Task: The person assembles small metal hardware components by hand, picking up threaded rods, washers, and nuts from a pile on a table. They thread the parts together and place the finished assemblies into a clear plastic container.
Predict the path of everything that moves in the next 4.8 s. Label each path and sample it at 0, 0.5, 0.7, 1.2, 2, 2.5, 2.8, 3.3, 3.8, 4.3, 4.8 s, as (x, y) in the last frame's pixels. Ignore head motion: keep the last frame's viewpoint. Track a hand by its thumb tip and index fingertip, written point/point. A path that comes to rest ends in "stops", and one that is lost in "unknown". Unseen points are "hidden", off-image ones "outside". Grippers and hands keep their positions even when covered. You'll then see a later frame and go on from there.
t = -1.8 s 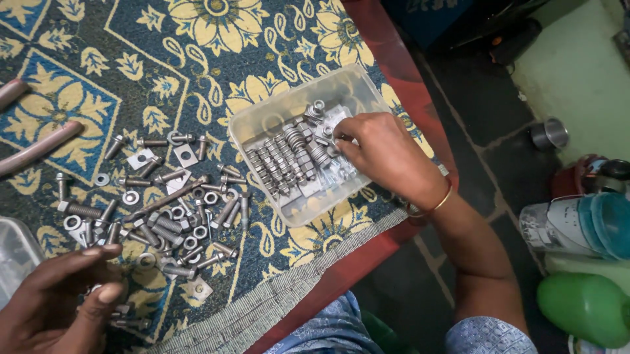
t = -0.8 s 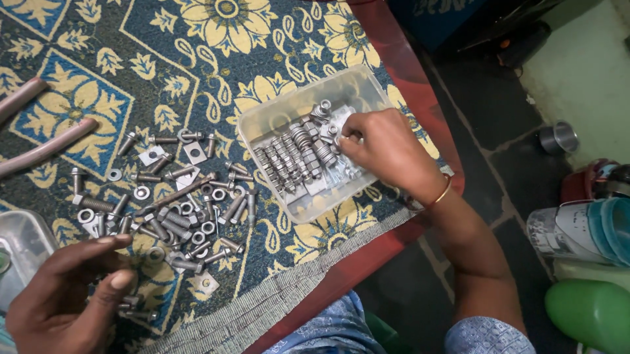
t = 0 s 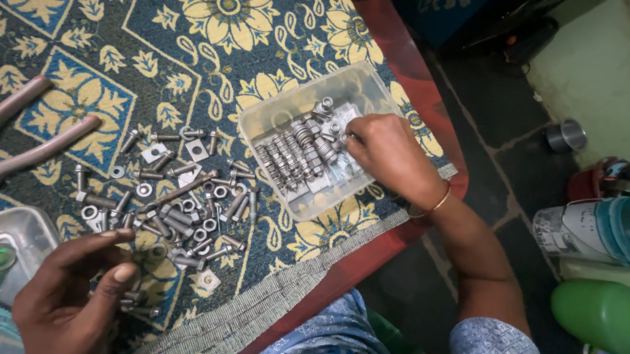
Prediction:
clear plastic container of bolt assemblies: (321, 141) (321, 141) (321, 141) (321, 141) (321, 141) (325, 140) (323, 149) (327, 157) (325, 152) stops
steel bolt with stacked washers: hidden hidden hidden (402, 96) (326, 251) (418, 105) (395, 125) (344, 168) (270, 230) (120, 240) (61, 235)
left hand: (126, 266)/(113, 238) (124, 266)/(108, 237) (126, 267)/(112, 240) (132, 263)/(120, 236) (206, 276)/(205, 239) (298, 229)/(296, 222) (278, 245)/(287, 226) (271, 250)/(286, 222) (262, 265)/(253, 228) (113, 255)/(106, 229) (55, 248)/(43, 228)
right hand: (345, 142)/(351, 137) (356, 138)/(354, 125) (355, 138)/(351, 125) (407, 81)/(384, 74) (354, 246)/(339, 251) (412, 107)/(412, 91) (409, 130)/(405, 120) (425, 134)/(417, 131) (283, 233)/(246, 175) (164, 252)/(79, 226) (219, 264)/(226, 255)

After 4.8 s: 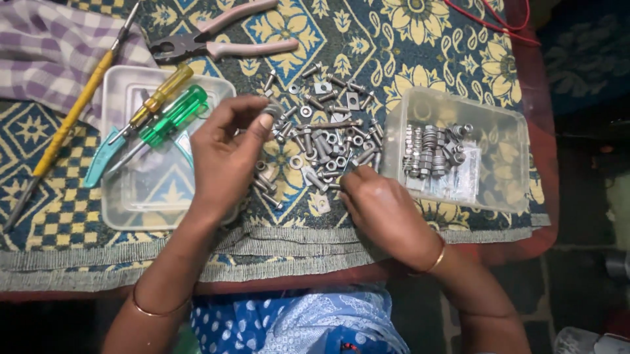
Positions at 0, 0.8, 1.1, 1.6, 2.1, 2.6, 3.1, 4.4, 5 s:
steel bolt with stacked washers: (273, 113) (305, 154) (308, 153) (309, 156) (291, 138) (309, 153) (309, 153) (284, 129) (290, 133)
left hand: (266, 120)/(264, 103) (299, 158)/(303, 142) (296, 157)/(303, 145) (302, 162)/(307, 146) (287, 142)/(291, 122) (304, 160)/(309, 143) (295, 161)/(297, 147) (278, 138)/(279, 119) (284, 143)/(283, 123)
right hand: (343, 196)/(351, 192) (320, 169)/(321, 155) (324, 166)/(325, 154) (319, 160)/(313, 140) (298, 176)/(297, 162) (321, 164)/(322, 140) (327, 173)/(325, 152) (325, 160)/(320, 148) (311, 165)/(311, 155)

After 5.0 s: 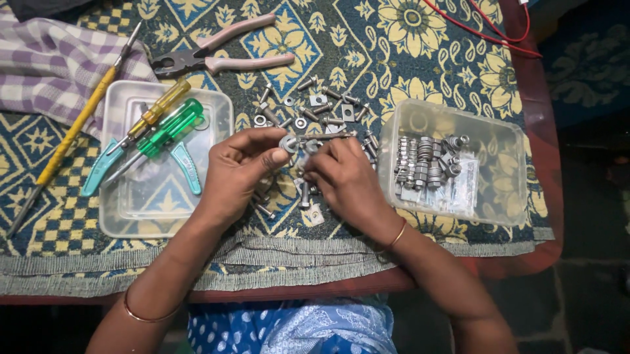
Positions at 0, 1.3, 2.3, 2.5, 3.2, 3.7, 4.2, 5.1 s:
steel bolt with stacked washers: (289, 145) (303, 159) (273, 130) (270, 130) (295, 148) (309, 167) (302, 162) (282, 135)
left hand: (283, 154)/(283, 135) (293, 168)/(297, 150) (267, 141)/(265, 122) (264, 141)/(262, 121) (287, 158)/(290, 138) (297, 174)/(303, 156) (292, 168)/(297, 152) (276, 146)/(275, 126)
right hand: (310, 176)/(309, 166) (324, 168)/(324, 155) (322, 190)/(318, 179) (327, 180)/(314, 169) (322, 178)/(323, 167) (324, 179)/(325, 166) (327, 172)/(331, 143) (316, 166)/(312, 146)

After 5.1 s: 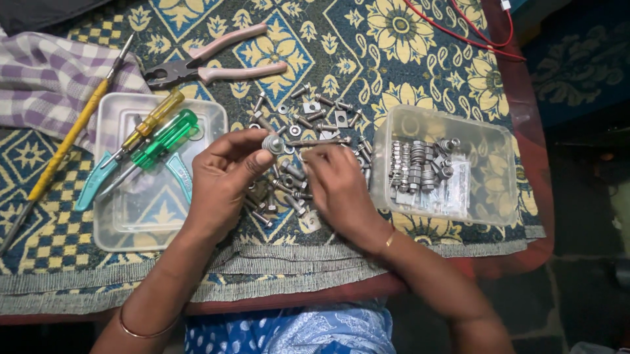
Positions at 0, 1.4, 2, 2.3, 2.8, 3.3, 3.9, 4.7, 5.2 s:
steel bolt with stacked washers: (273, 145) (271, 143) (290, 160) (290, 164) (298, 166) (278, 150) (273, 148) (235, 124) (237, 126)
left hand: (267, 155)/(265, 136) (265, 155)/(265, 135) (280, 170)/(283, 151) (281, 173)/(285, 153) (281, 172)/(288, 158) (265, 158)/(270, 147) (260, 156)/(261, 145) (221, 138)/(221, 126) (223, 138)/(224, 127)
right hand: (307, 174)/(303, 154) (293, 163)/(287, 150) (306, 169)/(305, 160) (304, 173)/(301, 156) (316, 170)/(312, 160) (317, 171)/(309, 156) (310, 190)/(290, 169) (305, 174)/(295, 158) (283, 193)/(269, 165)

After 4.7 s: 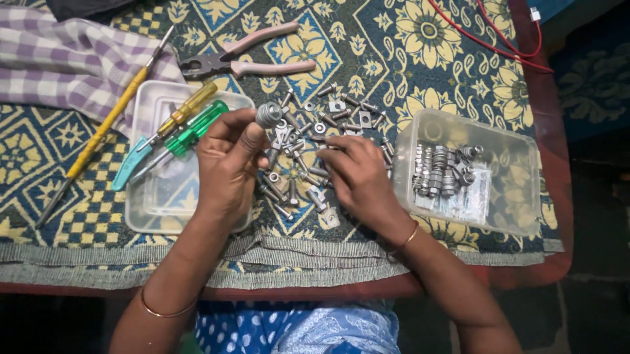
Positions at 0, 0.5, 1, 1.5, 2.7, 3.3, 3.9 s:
steel bolt with stacked washers: (269, 115) (271, 117) (280, 118) (304, 136) (322, 161) stops
left hand: (255, 127)/(254, 117) (256, 128)/(257, 117) (265, 132)/(264, 119) (286, 145)/(290, 134) (306, 164)/(311, 155) stops
right hand: (330, 169)/(322, 153) (308, 187)/(297, 158) (292, 149)/(295, 145) (336, 153)/(331, 135) (347, 180)/(350, 145) (345, 174)/(350, 157) (346, 173)/(353, 153)

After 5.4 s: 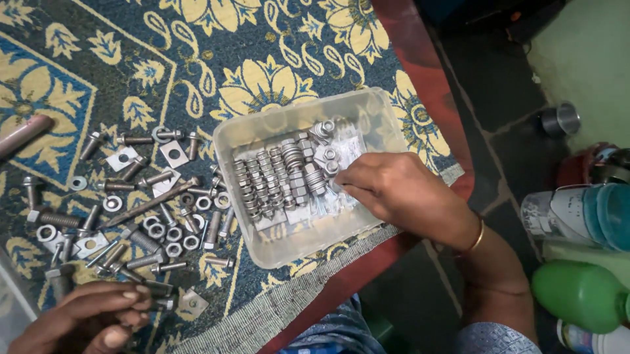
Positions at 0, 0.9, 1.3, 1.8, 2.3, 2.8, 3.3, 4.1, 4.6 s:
long threaded rod: (151, 204) (151, 204) (151, 204) (151, 204) (151, 204) (157, 207) (123, 235) (123, 235) (118, 225)
short steel bolt: hidden hidden hidden hidden hidden hidden (156, 282) (158, 350) hidden
left hand: (119, 324)/(129, 301) (117, 324)/(126, 304) (106, 309)/(109, 287) (91, 285)/(85, 269) (147, 248)/(126, 215) (152, 269)/(150, 237) (52, 256)/(58, 232) (150, 258)/(139, 243) (80, 253)/(89, 235)
right hand: (350, 193)/(341, 184) (386, 164)/(388, 140) outside (187, 339)/(150, 335) (186, 317)/(157, 312) (179, 332)/(181, 306) (171, 299)/(177, 289) (188, 349)/outside (178, 295)/(161, 294)

